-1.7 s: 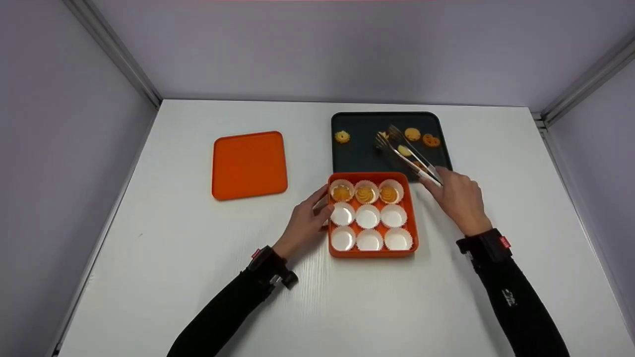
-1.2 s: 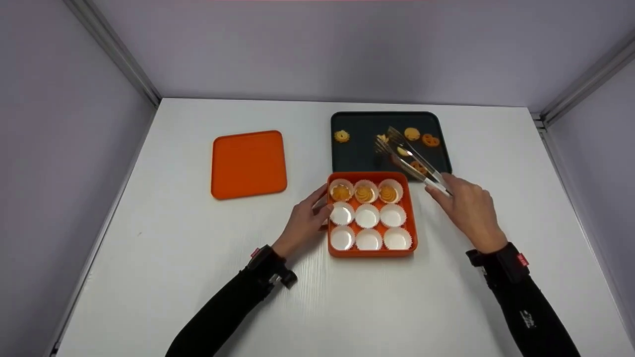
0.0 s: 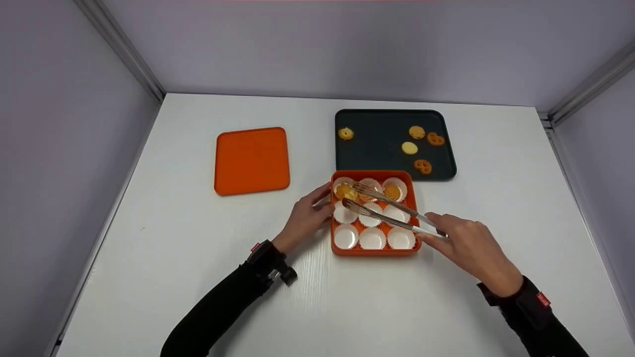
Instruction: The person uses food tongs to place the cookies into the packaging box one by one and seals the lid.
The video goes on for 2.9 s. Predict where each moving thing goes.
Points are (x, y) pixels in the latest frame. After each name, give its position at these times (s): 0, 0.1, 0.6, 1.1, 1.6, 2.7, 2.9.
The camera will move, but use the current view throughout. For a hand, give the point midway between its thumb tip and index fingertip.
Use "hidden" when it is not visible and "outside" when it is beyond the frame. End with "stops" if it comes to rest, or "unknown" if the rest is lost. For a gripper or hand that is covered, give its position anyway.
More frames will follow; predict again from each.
metal food tongs: (395, 211) (395, 213) (391, 220) (387, 220) (386, 219) (393, 162) (390, 153)
golden swirl cookie: (351, 195) (349, 198) (346, 209) stops
right hand: (421, 228) (419, 230) (416, 236) (413, 237) (413, 236) (412, 184) (408, 170)

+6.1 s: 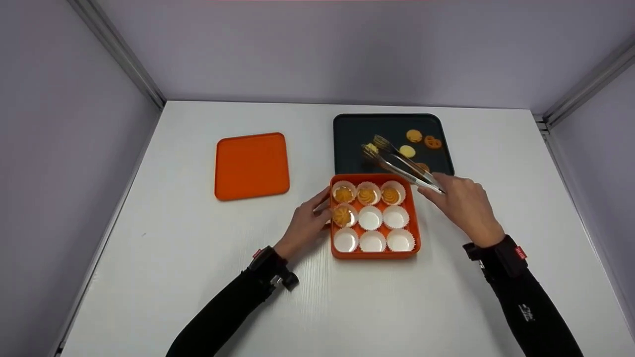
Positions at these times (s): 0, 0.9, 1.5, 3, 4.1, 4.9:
metal food tongs: (405, 167) (414, 189) (420, 210) (416, 221) (440, 169) (454, 187)
yellow swirl cookie: (371, 150) (375, 171) (378, 195) (368, 218) stops
right hand: (423, 184) (438, 208) (447, 227) (440, 234) (461, 189) (475, 205)

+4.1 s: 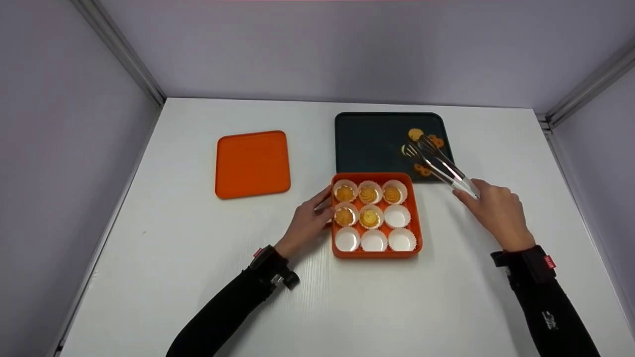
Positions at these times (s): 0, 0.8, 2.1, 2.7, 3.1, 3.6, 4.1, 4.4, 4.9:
metal food tongs: (443, 169) (456, 186) (428, 172) (428, 177) (427, 176) (426, 174) (426, 174) (428, 175) (438, 180)
brown pretzel-shaped cookie: (423, 170) (423, 170) (401, 160) stops
right hand: (463, 188) (477, 204) (446, 190) (447, 197) (446, 197) (443, 193) (445, 193) (449, 195) (462, 200)

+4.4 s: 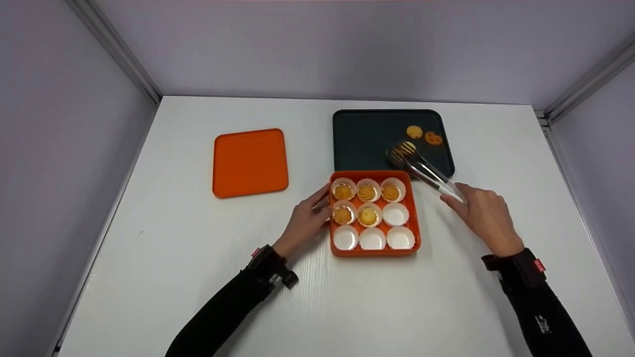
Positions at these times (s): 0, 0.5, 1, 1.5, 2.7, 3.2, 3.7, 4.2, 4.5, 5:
metal food tongs: (427, 173) (436, 177) (445, 190) (452, 209) (440, 224) (439, 223) (437, 213) (444, 178) (448, 173) (446, 169)
brown pretzel-shaped cookie: (395, 154) (397, 156) (399, 168) (400, 189) (396, 212) stops
right hand: (447, 192) (461, 197) (472, 210) (479, 228) (470, 238) (465, 235) (466, 227) (470, 199) (472, 193) (469, 186)

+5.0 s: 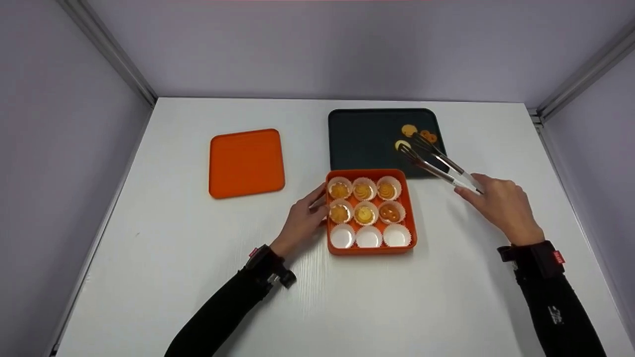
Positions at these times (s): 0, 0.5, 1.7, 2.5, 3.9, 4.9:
metal food tongs: (440, 167) (437, 163) (433, 163) (432, 163) (418, 190) (392, 231)
pale round cookie: (403, 146) (403, 146) (403, 147) (402, 146) (374, 170) (342, 230)
right hand: (464, 184) (459, 179) (449, 178) (450, 181) (443, 206) (416, 238)

